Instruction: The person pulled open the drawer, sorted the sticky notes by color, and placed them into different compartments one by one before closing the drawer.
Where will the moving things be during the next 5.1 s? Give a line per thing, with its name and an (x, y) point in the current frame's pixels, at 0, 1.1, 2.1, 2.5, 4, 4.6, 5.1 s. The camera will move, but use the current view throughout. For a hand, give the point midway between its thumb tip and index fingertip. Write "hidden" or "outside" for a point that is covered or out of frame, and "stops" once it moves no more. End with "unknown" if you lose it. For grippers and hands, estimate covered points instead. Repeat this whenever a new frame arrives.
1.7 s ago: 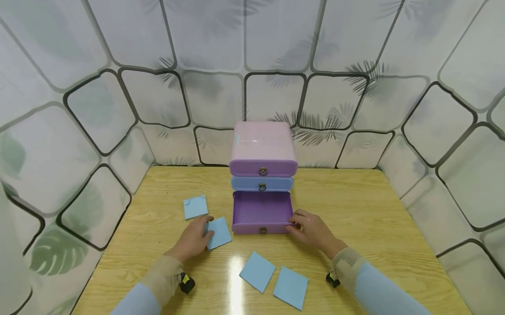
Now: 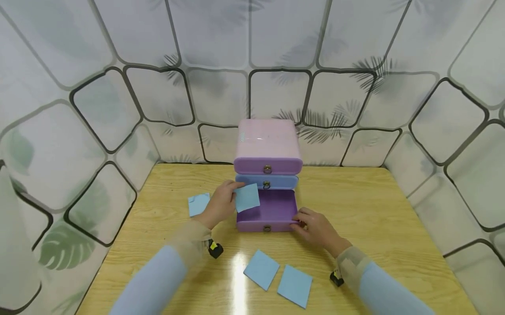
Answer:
light blue sticky note pad: (247, 198) (267, 210) (266, 214) stops
left hand: (240, 188) (262, 199) (260, 208) (263, 211) (245, 195) (207, 199) (200, 201)

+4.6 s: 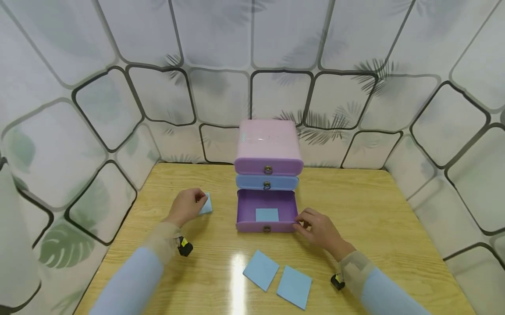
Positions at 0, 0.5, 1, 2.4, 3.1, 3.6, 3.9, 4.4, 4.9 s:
left hand: (207, 199) (201, 201) (198, 203) (197, 202) (194, 203) (194, 201) (192, 199) (192, 195) (195, 193)

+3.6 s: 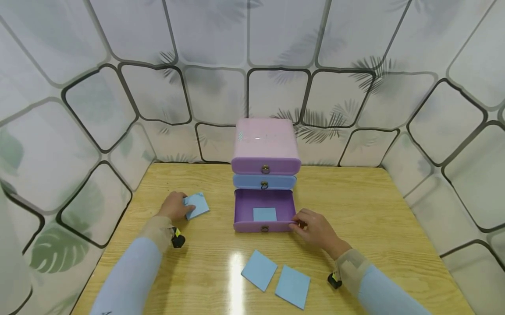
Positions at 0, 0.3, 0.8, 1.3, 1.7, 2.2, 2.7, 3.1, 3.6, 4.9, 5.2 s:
light blue sticky note pad with creased corner: (196, 206) (196, 206) (196, 204) (196, 201) (199, 198) (213, 194) (227, 196) (236, 199) (246, 200) (269, 209) (267, 212)
left hand: (190, 202) (189, 200) (188, 196) (191, 194) (196, 191) (210, 187) (224, 188) (233, 190) (243, 190) (267, 198) (265, 201)

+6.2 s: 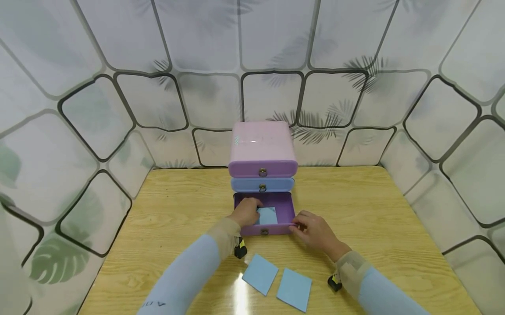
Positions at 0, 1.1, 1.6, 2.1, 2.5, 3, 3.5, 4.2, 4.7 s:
left hand: (260, 209) (251, 208) (245, 240) (260, 259) (260, 264) (261, 267) (261, 268) (259, 271) (258, 272)

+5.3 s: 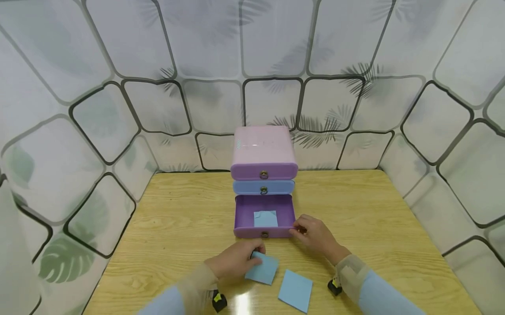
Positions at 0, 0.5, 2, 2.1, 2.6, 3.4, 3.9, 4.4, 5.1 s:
light blue sticky note pad: (262, 269) (263, 238) (264, 212) (263, 213) (264, 215) stops
left hand: (263, 258) (262, 227) (261, 200) (260, 201) (259, 206) (262, 211) stops

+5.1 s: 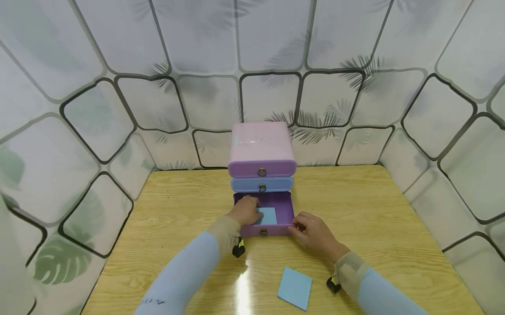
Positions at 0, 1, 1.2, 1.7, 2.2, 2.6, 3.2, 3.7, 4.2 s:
light blue sticky note pad: (294, 288) (294, 288) (294, 288) (294, 288) (294, 289) (295, 289) (293, 288) (292, 286) (287, 274)
left hand: (261, 210) (280, 242) (281, 247) (287, 265) (289, 279) (287, 283) (285, 281) (281, 274) (278, 265)

